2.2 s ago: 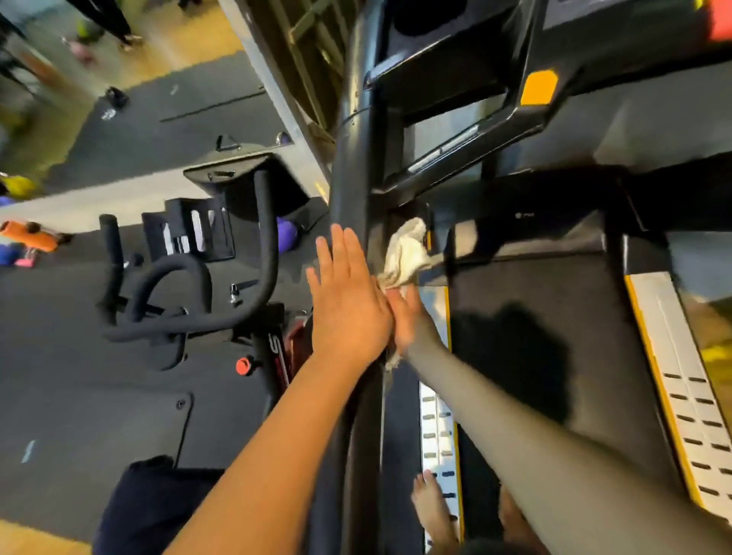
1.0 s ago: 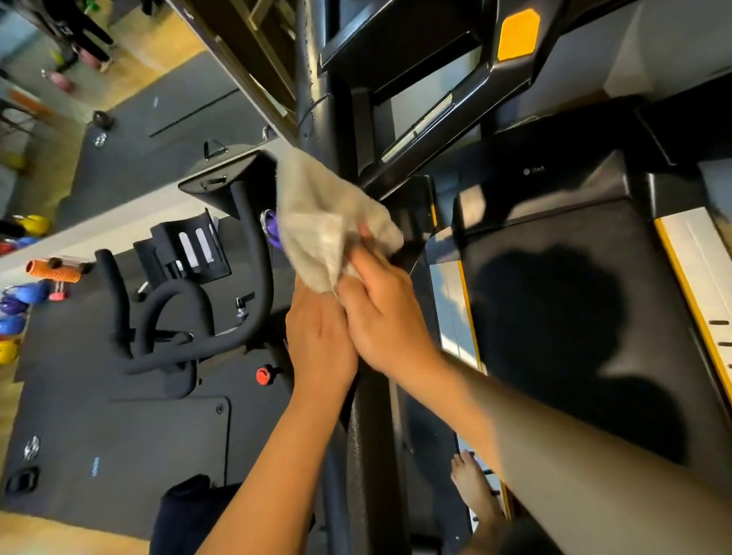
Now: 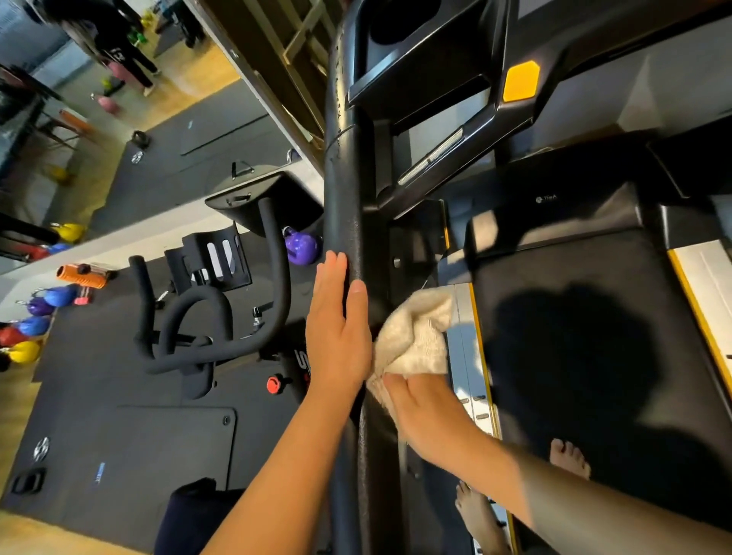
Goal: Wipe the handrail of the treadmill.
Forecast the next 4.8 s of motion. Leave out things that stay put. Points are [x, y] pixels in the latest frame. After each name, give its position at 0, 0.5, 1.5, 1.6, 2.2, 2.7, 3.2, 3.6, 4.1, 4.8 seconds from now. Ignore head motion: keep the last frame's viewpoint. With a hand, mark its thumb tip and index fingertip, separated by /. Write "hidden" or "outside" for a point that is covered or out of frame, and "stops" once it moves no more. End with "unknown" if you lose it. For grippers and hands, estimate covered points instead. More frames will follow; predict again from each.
white cleaning cloth: [412, 341] [418, 306] [424, 258] [425, 253] [398, 246] [396, 251] [387, 245] [398, 258] [323, 241] [312, 222]
left hand: [352, 283]/[337, 252] [347, 287]/[340, 259] [366, 297]/[340, 262] [367, 297]/[341, 260] [356, 287]/[340, 254] [352, 286]/[342, 257] [346, 287]/[336, 260] [354, 285]/[339, 257] [318, 288]/[325, 274] [372, 290]/[339, 270]
right hand: [397, 360]/[380, 385] [395, 338]/[394, 333] unknown

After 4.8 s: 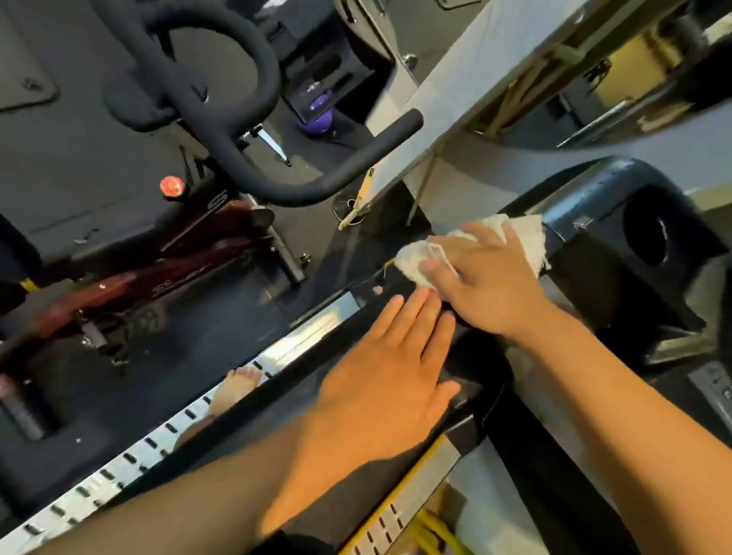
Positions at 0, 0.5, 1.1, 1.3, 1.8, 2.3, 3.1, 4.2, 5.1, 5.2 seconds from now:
white cleaning cloth: [469, 248] [450, 267] [448, 268] [443, 275] [433, 253] [434, 256] [434, 252] [494, 244] [560, 334] [531, 324]
left hand: [447, 374]/[435, 309] [439, 372]/[445, 356] [441, 352]/[457, 340] [436, 364]/[451, 364] [424, 338]/[442, 321] [442, 343]/[449, 277] [427, 311]/[413, 269] [437, 314]/[420, 280] [493, 308]/[495, 247] [495, 309]/[495, 246]
right hand: [432, 258]/[426, 245] [419, 251]/[418, 256] [419, 255]/[410, 257] [387, 257]/[396, 261] [397, 266]/[397, 268] [404, 254]/[399, 266] [435, 248]/[421, 258] [492, 268]/[483, 247] [537, 369]/[565, 340] [508, 346]/[541, 310]

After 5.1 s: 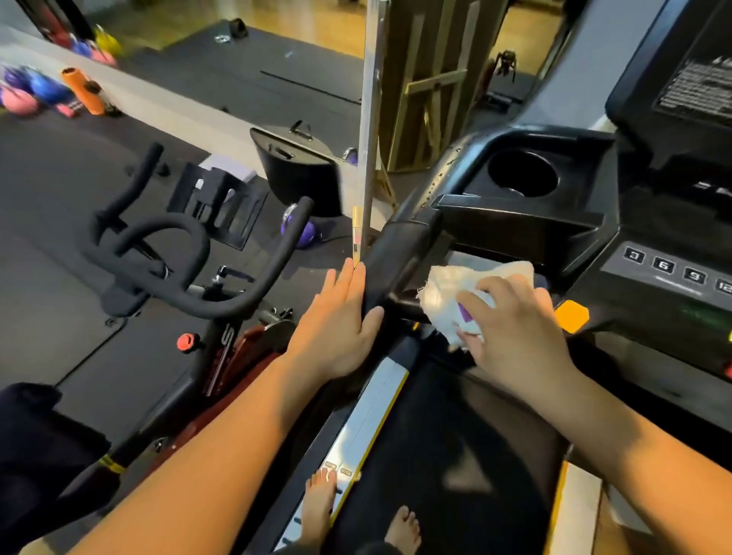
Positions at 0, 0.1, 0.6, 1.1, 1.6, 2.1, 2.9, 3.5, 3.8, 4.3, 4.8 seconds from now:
white cleaning cloth: [467, 295] [442, 300] [481, 299] [518, 294] [471, 286] [423, 230] [417, 195] [400, 189] [412, 172] [393, 193] [387, 207]
left hand: [378, 306]/[359, 260] [380, 306]/[360, 259] [383, 306]/[365, 259] [380, 308]/[355, 260] [405, 269]/[366, 246] [390, 244]/[380, 253] [394, 264]/[367, 225] [391, 266]/[372, 226] [391, 261]/[371, 221] stops
right hand: [469, 336]/[473, 298] [434, 330]/[444, 284] [480, 312]/[475, 304] [526, 329]/[520, 305] [467, 312]/[461, 274] [420, 272]/[414, 236] [424, 199]/[431, 183] [390, 201]/[395, 196] [396, 180]/[412, 181] [386, 203]/[394, 201] [373, 203]/[399, 211]

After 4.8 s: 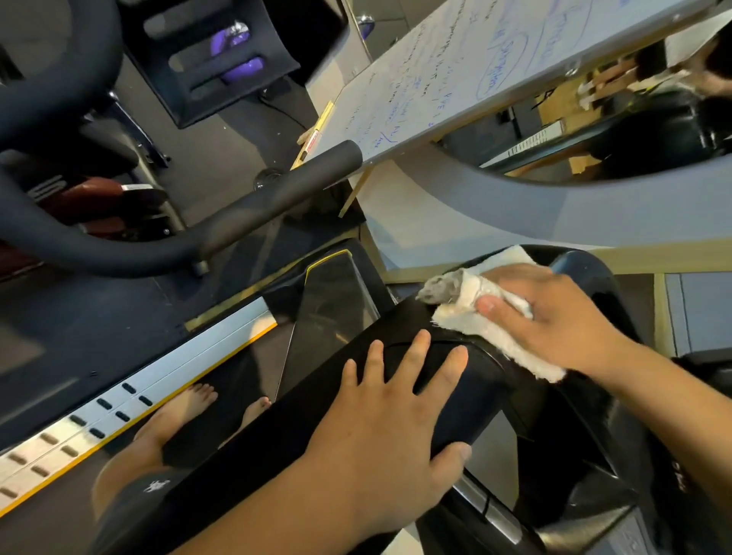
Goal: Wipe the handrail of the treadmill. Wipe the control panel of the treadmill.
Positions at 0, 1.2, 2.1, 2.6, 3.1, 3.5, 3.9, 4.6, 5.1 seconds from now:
white cleaning cloth: [480, 307] [442, 271] [582, 264] [594, 265] [629, 301] [573, 263] [577, 317] [574, 376] [616, 335]
left hand: [467, 438]/[472, 343] [465, 440]/[468, 344] [547, 341]/[505, 303] [545, 337]/[507, 291] [548, 335]/[513, 296] [545, 336]/[508, 303] [538, 333]/[514, 321] [556, 348]/[548, 315] [565, 344]/[572, 297]
right hand: [475, 296]/[481, 312] [426, 271]/[451, 270] [592, 267]/[588, 257] [610, 263]/[599, 253] [636, 303]/[636, 305] [570, 279]/[575, 252] [576, 356]/[583, 313] [561, 416]/[567, 379] [629, 361]/[646, 340]

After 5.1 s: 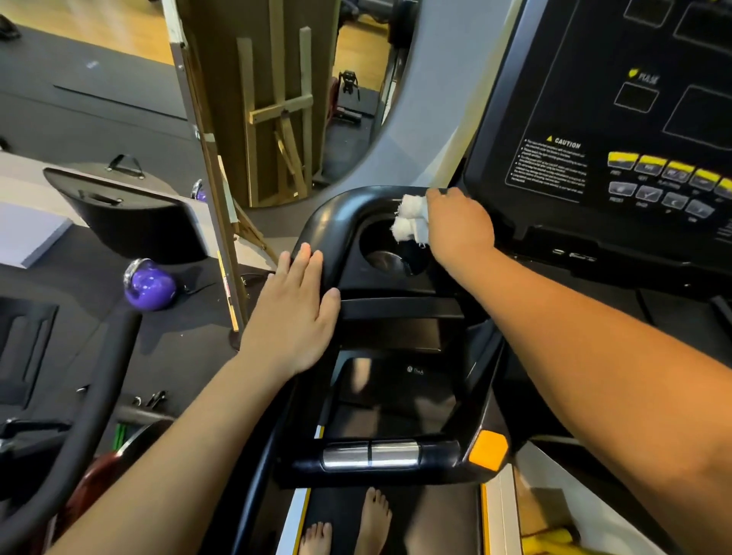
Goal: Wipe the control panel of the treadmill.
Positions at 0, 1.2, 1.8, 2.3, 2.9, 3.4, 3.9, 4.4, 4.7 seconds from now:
white cleaning cloth: [412, 221] [411, 297] [403, 305] [362, 316] [365, 307] [398, 307] [423, 303] [435, 309] [365, 310]
left hand: [332, 284]/[317, 248] [293, 280]/[309, 257] [297, 280]/[317, 259] [299, 275]/[319, 255] [305, 271]/[322, 251] [298, 273]/[318, 256] [309, 277]/[328, 254] [329, 284]/[342, 257] [333, 278]/[343, 254]
right hand: [438, 227]/[435, 201] [433, 328]/[418, 306] [424, 350]/[409, 291] [377, 346]/[369, 299] [362, 334]/[368, 289] [399, 335]/[402, 294] [428, 324]/[414, 294] [440, 333]/[435, 302] [355, 294]/[359, 291]

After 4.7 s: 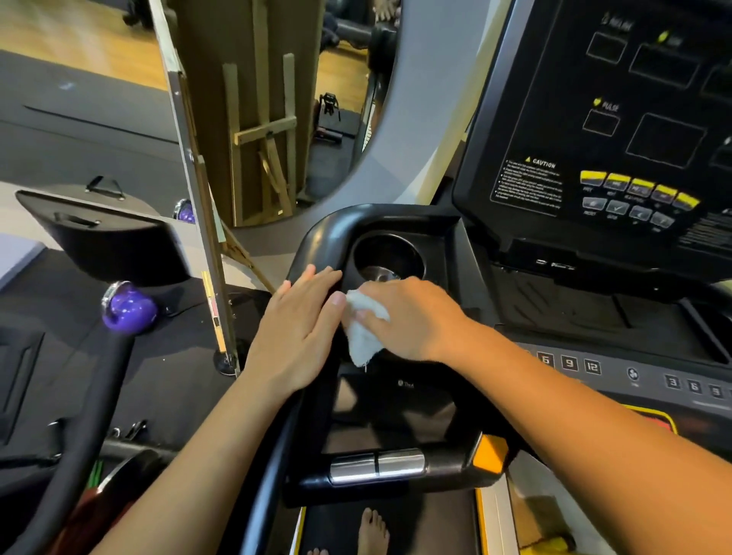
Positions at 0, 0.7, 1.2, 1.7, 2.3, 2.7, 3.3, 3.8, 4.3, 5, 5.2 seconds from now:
white cleaning cloth: [365, 324] [440, 311] [413, 302] [387, 299] [400, 300] [371, 293] [347, 304] [363, 292] [378, 290] [354, 291] [389, 293]
left hand: [334, 294]/[340, 271] [323, 289]/[333, 268] [322, 287]/[333, 268] [314, 283]/[330, 269] [313, 280]/[329, 271] [310, 282]/[326, 269] [312, 285]/[329, 270] [342, 297]/[348, 267] [337, 290]/[344, 264] [322, 285]/[333, 259] [306, 284]/[322, 259]
right hand: [355, 308]/[357, 305] [441, 305]/[428, 312] [444, 312]/[423, 308] [394, 310]/[383, 302] [391, 302]/[395, 292] [369, 300]/[359, 278] [361, 305]/[342, 309] [386, 305]/[348, 313] [425, 304]/[367, 309] [370, 306]/[342, 318] [415, 305]/[392, 314]

